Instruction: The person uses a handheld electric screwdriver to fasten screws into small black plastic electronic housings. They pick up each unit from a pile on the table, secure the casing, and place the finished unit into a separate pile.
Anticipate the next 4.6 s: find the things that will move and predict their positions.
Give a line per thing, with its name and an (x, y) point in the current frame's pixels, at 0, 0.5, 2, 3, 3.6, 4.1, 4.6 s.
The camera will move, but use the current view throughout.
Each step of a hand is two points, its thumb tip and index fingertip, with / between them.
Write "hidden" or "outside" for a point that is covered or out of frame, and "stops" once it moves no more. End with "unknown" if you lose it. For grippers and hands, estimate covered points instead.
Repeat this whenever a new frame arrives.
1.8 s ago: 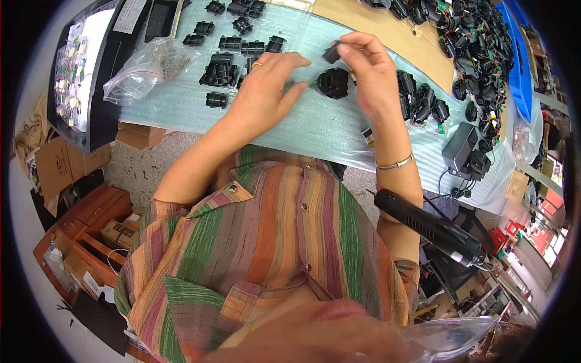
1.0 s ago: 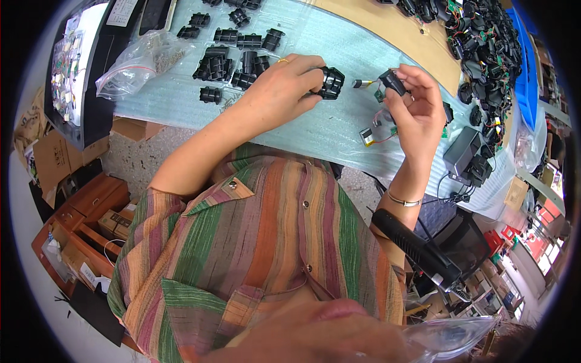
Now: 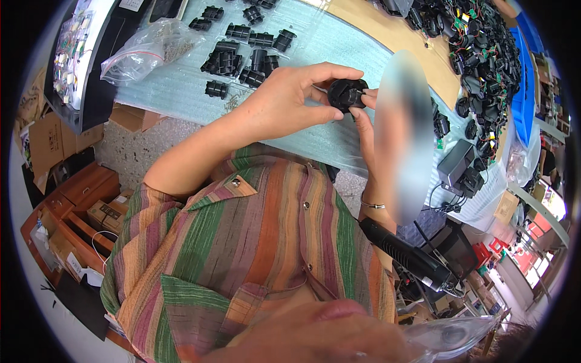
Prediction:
black electric screwdriver: (404, 253) (404, 253) (316, 126) (328, 106) (364, 129) (383, 138) (424, 129)
round black housing with wired battery: (343, 94) (334, 90) hidden hidden hidden (316, 100) (316, 100)
small black plastic bracket: (354, 94) (348, 91) hidden hidden hidden hidden (331, 102)
left hand: (335, 116)/(356, 78) (334, 103)/(341, 83) (240, 122)/(231, 109) (258, 111)/(249, 94) (280, 102)/(278, 94) (295, 106)/(301, 95) (275, 109)/(280, 102)
right hand: (350, 109)/(365, 97) (344, 111)/(355, 97) (279, 123)/(323, 77) (287, 90)/(332, 57) (373, 119)/(424, 88) (391, 136)/(443, 103) (421, 110)/(458, 92)

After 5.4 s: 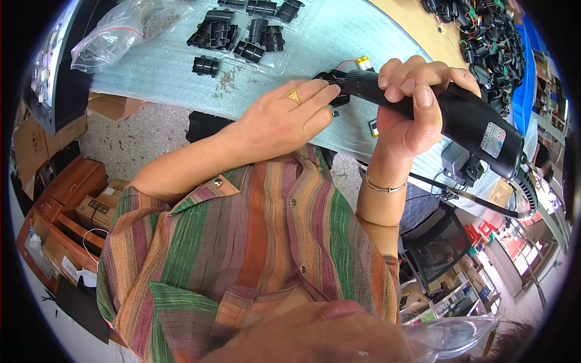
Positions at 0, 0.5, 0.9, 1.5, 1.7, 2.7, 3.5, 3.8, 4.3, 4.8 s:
black electric screwdriver: (440, 113) (457, 139) (462, 144) (456, 151) (458, 153) (455, 153) (451, 142) (444, 129) (436, 125) (430, 119)
round black housing with wired battery: (332, 87) (341, 90) (344, 103) (339, 110) (339, 110) (332, 105) (340, 100) stops
small black plastic bracket: (343, 88) (346, 90) (348, 101) hidden hidden (337, 102) (344, 102) (344, 101) hidden hidden
left hand: (317, 116)/(317, 110) (317, 117)/(318, 112) (318, 121)/(320, 120) (339, 99)/(346, 89) (342, 100)/(348, 92) (326, 79)/(346, 76) (317, 127)/(334, 121) (322, 132)/(335, 122) stops
right hand: (425, 92)/(468, 70) (464, 128)/(508, 109) (473, 138)/(510, 119) (472, 148)/(512, 124) (473, 152)/(514, 128) (461, 145)/(497, 124) (449, 122)/(484, 103) (435, 105)/(472, 83) (416, 104)/(459, 77) (406, 95)/(450, 81)

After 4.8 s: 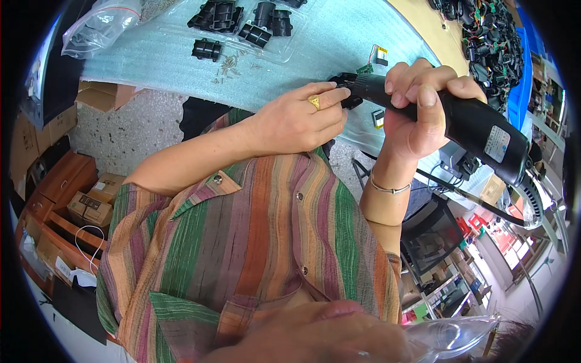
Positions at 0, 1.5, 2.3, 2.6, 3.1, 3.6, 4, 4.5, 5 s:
black electric screwdriver: (447, 115) (473, 180) (469, 184) (466, 178) (468, 183) (460, 173) (447, 151) (437, 138) (441, 141)
round black housing with wired battery: (346, 89) (364, 104) (364, 104) (364, 104) (364, 104) (349, 93) (346, 89) stops
left hand: (330, 125)/(342, 113) (349, 66)/(354, 60) (350, 69)/(355, 64) (347, 71)/(352, 68) (349, 75)/(357, 71) (339, 113)/(351, 84) (330, 108)/(343, 88) stops
right hand: (426, 89)/(466, 80) (487, 190)/(525, 183) (485, 194)/(519, 189) (482, 184)/(522, 180) (479, 188)/(516, 184) (477, 180)/(515, 169) (447, 139)/(481, 124) (434, 122)/(466, 107) (439, 126)/(473, 114)

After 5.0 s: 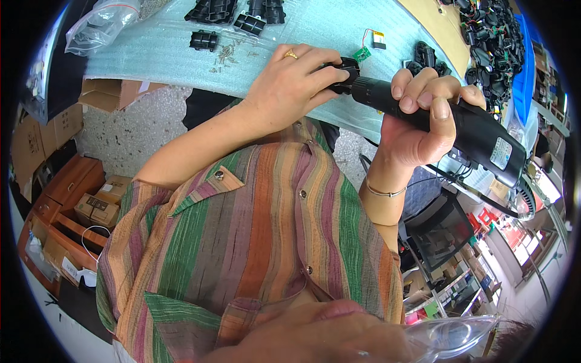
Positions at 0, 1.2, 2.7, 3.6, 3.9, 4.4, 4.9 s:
black electric screwdriver: (445, 120) (437, 122) (461, 144) (488, 174) (485, 173) (486, 193) (471, 211)
left hand: (331, 94)/(342, 77) (329, 95)/(344, 77) (343, 93)/(350, 76) unknown
right hand: (441, 103)/(476, 90) (422, 108)/(468, 85) (456, 125)/(488, 119) (485, 163)/(499, 160) (484, 164)/(499, 162) (488, 195)/(510, 188) (477, 209)/(501, 202)

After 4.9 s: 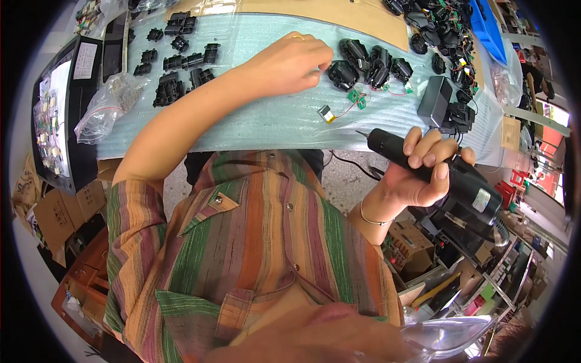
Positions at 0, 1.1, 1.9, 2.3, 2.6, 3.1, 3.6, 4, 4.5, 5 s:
black electric screwdriver: (438, 172) (280, 91) (250, 101) (288, 97) (293, 100) (298, 104) (290, 105) (321, 94) (341, 97) (327, 105)
left hand: (314, 81)/(327, 64) (222, 143)/(217, 135) (220, 126)/(208, 113) (224, 115)/(219, 111) (228, 114)/(226, 109) (231, 115)/(232, 109) (232, 118)/(233, 110) (228, 114)/(225, 107) (249, 111)/(237, 110) (241, 114)/(235, 114)
right hand: (443, 167)/(473, 147) (262, 86)/(285, 42) (238, 95)/(256, 51) (290, 86)/(312, 39) (292, 91)/(318, 46) (295, 95)/(323, 48) (281, 98)/(307, 50) (330, 81)/(353, 40) (365, 81)/(381, 48) (343, 95)/(365, 49)

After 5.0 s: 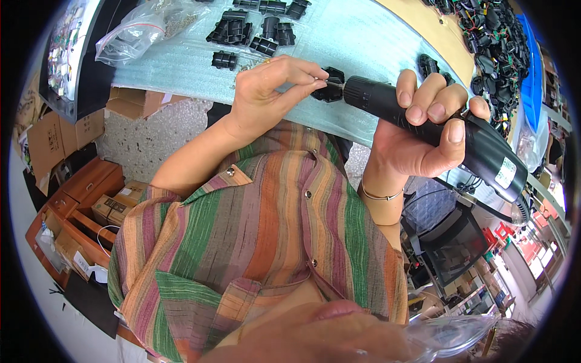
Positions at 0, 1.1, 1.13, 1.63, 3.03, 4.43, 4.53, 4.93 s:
black electric screwdriver: (439, 129) (438, 126) (437, 126) (446, 133) (422, 110) (421, 113) (422, 113) (434, 113)
left hand: (317, 85)/(314, 83) (322, 91)/(317, 94) (322, 91)/(318, 94) (312, 97)/(315, 97) (306, 85)/(300, 82) (302, 82)/(301, 81) (301, 81)/(300, 81) (297, 62)/(306, 51)
right hand: (459, 130)/(489, 105) (452, 123)/(484, 95) (449, 122)/(482, 94) (421, 118)/(455, 93) (408, 91)/(444, 71) (425, 102)/(461, 81) (427, 103)/(464, 83) (453, 107)/(481, 88)

